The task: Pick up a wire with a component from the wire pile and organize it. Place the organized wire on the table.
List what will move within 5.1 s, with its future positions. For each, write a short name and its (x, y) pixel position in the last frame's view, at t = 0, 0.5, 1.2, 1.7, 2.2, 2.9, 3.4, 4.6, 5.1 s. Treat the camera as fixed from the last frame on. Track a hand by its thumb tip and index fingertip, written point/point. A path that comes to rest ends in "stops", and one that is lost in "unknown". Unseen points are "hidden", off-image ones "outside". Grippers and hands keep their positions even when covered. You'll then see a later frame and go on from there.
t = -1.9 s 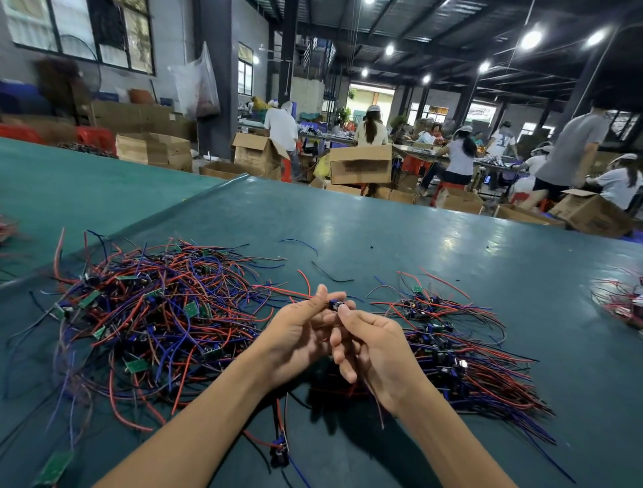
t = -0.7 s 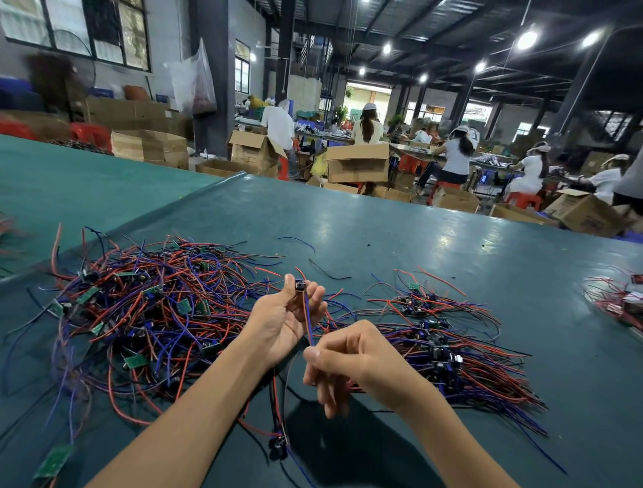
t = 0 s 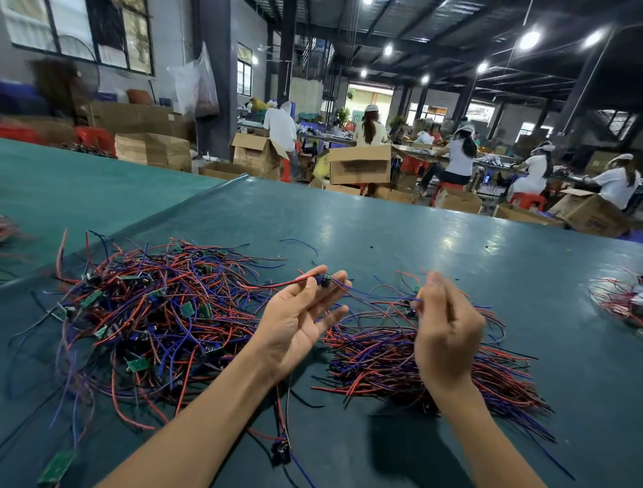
small circuit board with red, black and blue wires: (323, 280) (320, 279) (345, 291) (408, 289) (443, 330) stops
small circuit board with red, black and blue wires: hidden hidden hidden hidden hidden hidden hidden (297, 260) (274, 274)
left hand: (318, 279)/(328, 270) (313, 277)/(324, 273) (344, 296)/(342, 291) (346, 302)/(354, 298) (365, 338)/(366, 338) (284, 309)/(289, 284) (271, 296)/(258, 293) (311, 216)/(315, 203) (277, 236)/(266, 188)
right hand: (436, 276)/(418, 311) (349, 317)/(346, 311) (357, 293)/(346, 306) (454, 276)/(435, 276) (532, 315)/(534, 314) (303, 347)/(301, 340) (291, 366)/(296, 365) (297, 357)/(296, 357) (300, 357)/(299, 357)

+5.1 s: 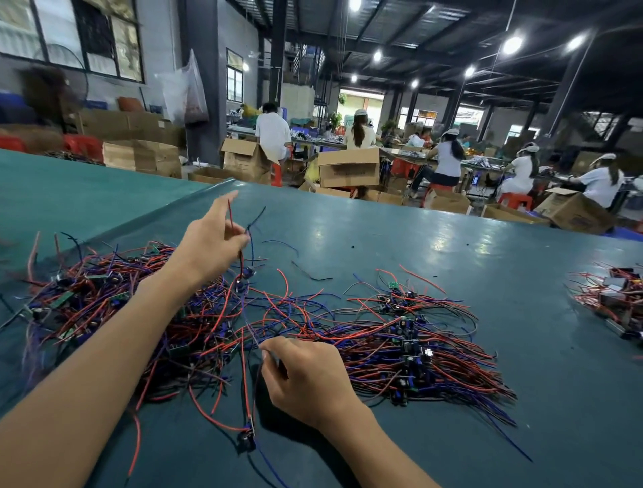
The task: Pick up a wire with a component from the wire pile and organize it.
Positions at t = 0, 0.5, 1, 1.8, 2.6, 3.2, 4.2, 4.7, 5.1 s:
small circuit board with red, black and blue wires: (245, 273) (245, 290) (245, 293) (246, 301) (238, 240) (242, 241) (320, 313) (325, 323) (335, 332)
left hand: (247, 235)/(236, 188) (254, 302)/(233, 291) (246, 298)/(237, 297) (257, 304)/(250, 304) (236, 243)/(231, 231) (243, 246)/(249, 244) (325, 300)/(340, 313) (335, 322)/(341, 335) (338, 330)/(347, 349)
right hand: (266, 351)/(266, 351) (263, 356)/(265, 353) (263, 357)/(262, 354) (263, 358)/(259, 349) (265, 365)/(262, 353) (271, 354)/(265, 340) (322, 301)/(314, 305) (322, 304)/(320, 325) (326, 309)/(313, 324)

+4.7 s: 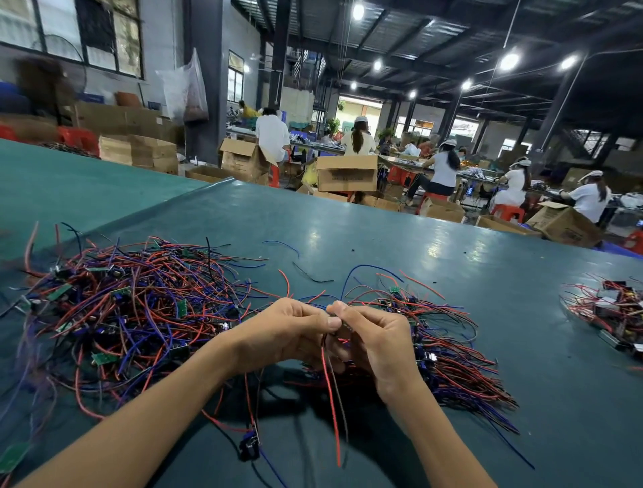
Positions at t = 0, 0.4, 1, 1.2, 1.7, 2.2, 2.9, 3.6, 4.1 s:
small circuit board with red, black and blue wires: (333, 324) (343, 334) (341, 360) (347, 374) (350, 374) (345, 394) (314, 297) (333, 292) (347, 314)
left hand: (344, 324)/(349, 337) (347, 332)/(355, 351) (352, 352)/(354, 371) (355, 369)/(356, 386) (351, 374)/(359, 390) (340, 401)/(341, 417) (318, 291)/(334, 295) (340, 305)/(345, 288) (336, 292)/(363, 316)
right hand: (331, 305)/(327, 327) (335, 310)/(320, 325) (350, 300)/(352, 327) (365, 297)/(363, 321) (371, 290)/(364, 311) (379, 292)/(381, 313) (379, 287)/(354, 289) (359, 291)/(346, 279) (361, 291)/(348, 299)

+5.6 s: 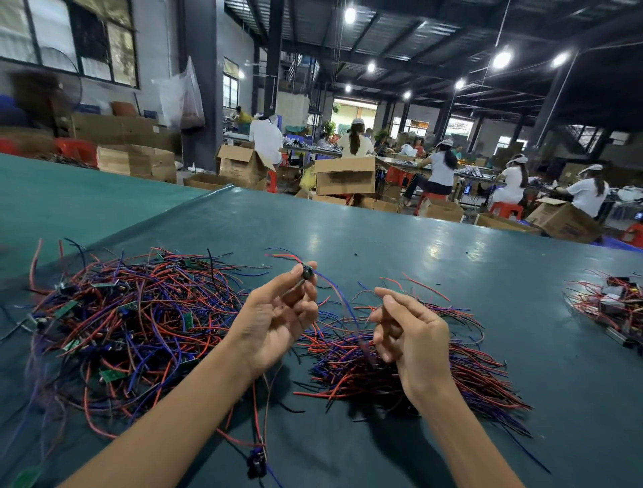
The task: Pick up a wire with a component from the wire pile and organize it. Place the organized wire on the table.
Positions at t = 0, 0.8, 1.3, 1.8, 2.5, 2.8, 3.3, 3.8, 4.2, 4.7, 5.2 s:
small circuit board with red, black and blue wires: (307, 273) (301, 266) (387, 276) (423, 313) hidden hidden hidden hidden hidden hidden hidden
small circuit board with red, black and blue wires: hidden hidden hidden hidden (241, 322) (243, 324) (261, 236) (304, 320) (306, 326) (316, 336) (318, 341)
left hand: (304, 272)/(320, 270) (297, 268)/(308, 266) (392, 263)/(412, 271) (425, 336)/(438, 330) (239, 319)/(239, 313) (244, 322)/(251, 319) (254, 238)/(254, 237) (303, 319)/(296, 333) (310, 325)/(312, 337) (317, 345)/(315, 352) (318, 343)/(319, 355)
right hand: (383, 301)/(372, 294) (307, 365)/(300, 346) (298, 371)/(292, 362) (297, 387)/(282, 373) (297, 378)/(294, 366) (299, 380)/(295, 366) (301, 368)/(296, 358) (328, 341)/(325, 327) (314, 330)/(303, 331) (312, 315)/(322, 338) (343, 278)/(345, 291)

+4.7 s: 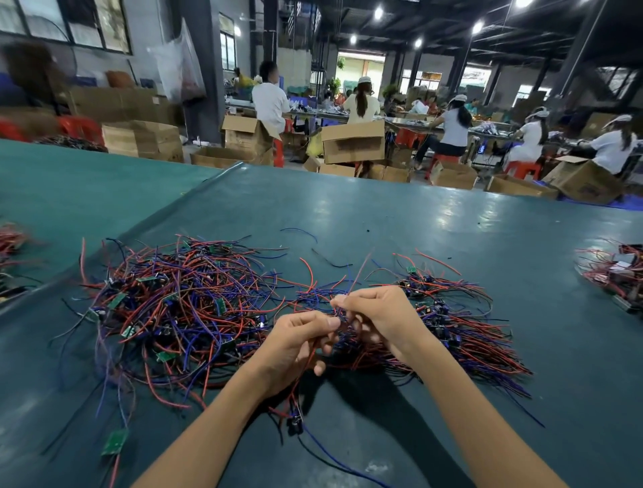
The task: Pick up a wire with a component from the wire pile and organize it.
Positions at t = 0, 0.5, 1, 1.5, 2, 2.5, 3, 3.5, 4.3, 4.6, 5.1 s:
small circuit board with red, black and blue wires: (339, 318) (340, 322) (317, 302) (316, 312) (316, 303) (312, 292) (328, 309) (355, 318) (427, 308) (436, 315) (434, 315)
left hand: (341, 327)/(339, 333) (341, 326)/(342, 334) (321, 301)/(328, 306) (324, 305)/(322, 311) (322, 299)/(310, 318) (315, 295)/(314, 294) (293, 284)/(304, 283) (295, 285)/(309, 286) (343, 299)/(343, 302) (353, 323)/(353, 326) (336, 310)/(339, 299)
right hand: (334, 299)/(343, 319) (359, 261)/(362, 274) (345, 256)/(341, 268) (311, 323)/(302, 338) (337, 348)/(334, 373) (382, 353)/(385, 384) (428, 357)/(420, 358) (443, 350)/(440, 344) (517, 298)/(516, 317) (498, 315)/(502, 322) (517, 306)/(529, 313)

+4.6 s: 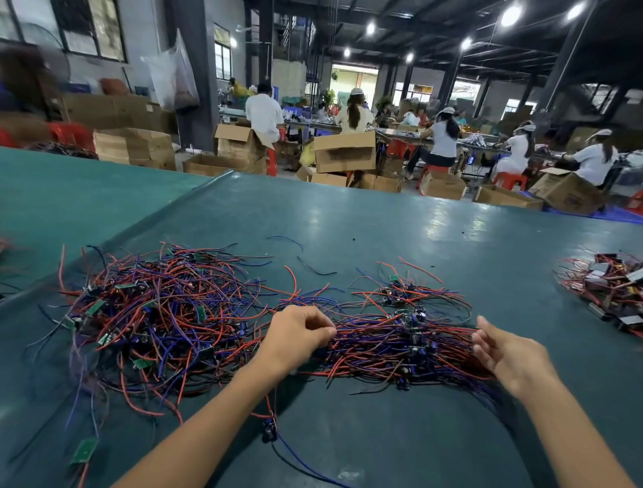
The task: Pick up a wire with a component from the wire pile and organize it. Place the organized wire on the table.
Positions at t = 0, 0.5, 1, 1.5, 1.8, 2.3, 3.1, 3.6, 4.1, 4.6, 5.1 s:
small circuit board with red, black and blue wires: hidden hidden hidden hidden hidden (254, 296) (285, 260) (299, 308) (309, 339) (314, 346) (314, 350)
left hand: (332, 331)/(332, 333) (314, 317)/(318, 306) (231, 308)/(215, 305) (253, 325)/(248, 315) (243, 328)/(239, 321) (244, 303)/(255, 307) (285, 254)/(299, 253) (299, 303)/(318, 300) (316, 331)/(328, 330) (313, 345)/(329, 345) (319, 347)/(329, 335)
right hand: (474, 322)/(477, 329) (491, 313)/(503, 320) (308, 346)/(303, 341) (307, 367)/(300, 362) (305, 367)/(300, 362) (307, 359)/(305, 344) (315, 356)/(311, 347) (335, 333)/(324, 322) (313, 307)/(314, 323) (302, 331)/(303, 335) (305, 328)/(305, 347)

